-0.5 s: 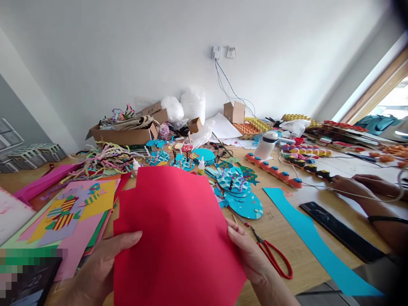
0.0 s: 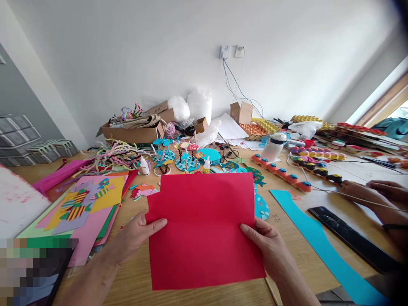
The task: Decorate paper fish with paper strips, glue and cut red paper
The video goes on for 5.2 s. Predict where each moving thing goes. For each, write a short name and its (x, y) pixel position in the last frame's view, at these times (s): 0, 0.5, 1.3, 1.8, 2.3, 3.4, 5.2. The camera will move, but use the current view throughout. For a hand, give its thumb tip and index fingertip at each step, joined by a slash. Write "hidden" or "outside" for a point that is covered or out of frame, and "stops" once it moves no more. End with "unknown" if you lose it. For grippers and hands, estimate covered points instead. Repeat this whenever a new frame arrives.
red paper sheet: (204, 229) (209, 256) (193, 232) (195, 242) (181, 241) (172, 247) (140, 249)
red-handled scissors: (273, 257) (273, 257) (273, 257) (273, 257) (273, 257) (273, 257) (293, 277)
left hand: (169, 221)/(173, 218) (163, 225)/(165, 221) (167, 211)/(163, 192) (176, 193)/(179, 175) (177, 213)/(179, 208) (178, 227)/(181, 218) (150, 226)/(150, 230)
right hand: (241, 225)/(236, 218) (243, 228)/(242, 227) (233, 237)/(230, 227) (201, 228)/(194, 225) (195, 223)/(190, 213) (193, 215)/(186, 208) (283, 280)/(281, 271)

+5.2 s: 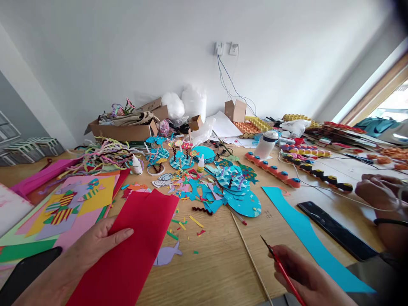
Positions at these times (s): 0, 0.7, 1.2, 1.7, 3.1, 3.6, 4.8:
red paper sheet: (131, 253) (158, 255) (158, 256) (156, 246) (158, 229) (177, 202) (177, 243)
red-handled scissors: (284, 272) (200, 240) (222, 215) (207, 225) (216, 210) (206, 197) (263, 253)
left hand: (141, 229)/(141, 232) (162, 236)/(164, 237) (160, 245)/(154, 252) (163, 223)/(165, 220) (167, 196)/(169, 190) (166, 209)/(174, 200) (149, 247)/(153, 232)
right hand: (274, 276)/(272, 266) (179, 244)/(184, 219) (200, 210)/(209, 205) (187, 224)/(196, 218) (196, 205)/(203, 201) (195, 191)/(199, 184) (235, 236)/(231, 223)

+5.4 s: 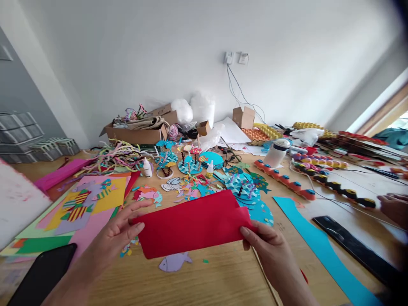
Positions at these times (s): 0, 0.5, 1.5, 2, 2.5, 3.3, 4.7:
red paper sheet: (193, 225) (195, 221) (184, 227) (178, 233) (182, 238) (188, 249) (192, 242)
left hand: (147, 221)/(151, 205) (140, 224)/(137, 209) (142, 223)/(143, 219) (145, 225)/(133, 225) unknown
right hand: (239, 228)/(235, 227) (238, 235)/(237, 238) (229, 238)/(225, 234) (225, 226)/(229, 238) (220, 224)/(222, 223) (184, 228)/(187, 237) (189, 207)/(197, 218)

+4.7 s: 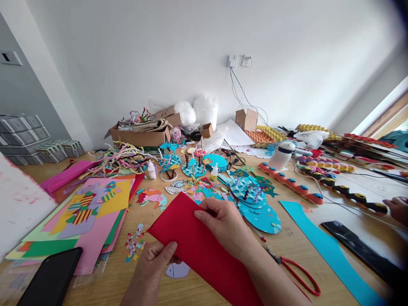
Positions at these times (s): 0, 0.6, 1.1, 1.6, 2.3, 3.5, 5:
red paper sheet: (201, 249) (197, 240) (196, 257) (187, 232) (176, 211) (182, 220) (195, 256)
red-handled scissors: (293, 270) (293, 270) (293, 270) (293, 270) (293, 270) (293, 270) (308, 261)
left hand: (178, 243)/(179, 254) (213, 284)/(215, 295) (169, 238)/(166, 223) (150, 213)/(147, 209) (146, 210)/(146, 204) unknown
right hand: (198, 212)/(206, 223) (196, 198)/(204, 209) (192, 229)/(197, 240) (228, 221)/(226, 220) (165, 241)/(169, 228) (243, 205)/(240, 211) (278, 255)/(268, 246)

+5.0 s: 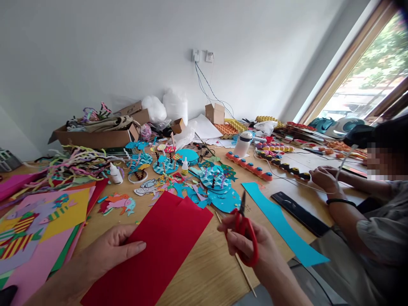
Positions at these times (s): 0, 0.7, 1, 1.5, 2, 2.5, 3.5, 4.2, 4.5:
red paper sheet: (152, 255) (128, 263) (126, 260) (130, 261) (129, 263) (128, 269) stops
red-handled scissors: (244, 231) (210, 239) (211, 260) (202, 258) (200, 256) (201, 263) (195, 259) stops
left hand: (149, 241)/(152, 238) (143, 231)/(148, 231) (141, 226)/(141, 228) (145, 228)/(151, 224) (144, 230)/(151, 225) (145, 237)/(153, 233) (148, 239)/(156, 237) stops
right hand: (227, 232)/(222, 225) (192, 241)/(196, 239) (198, 256)/(209, 263) (188, 254)/(202, 259) (192, 249)/(205, 261) (189, 254)/(201, 265) (186, 255)/(198, 265) (186, 259)/(197, 266) (181, 257)/(191, 271)

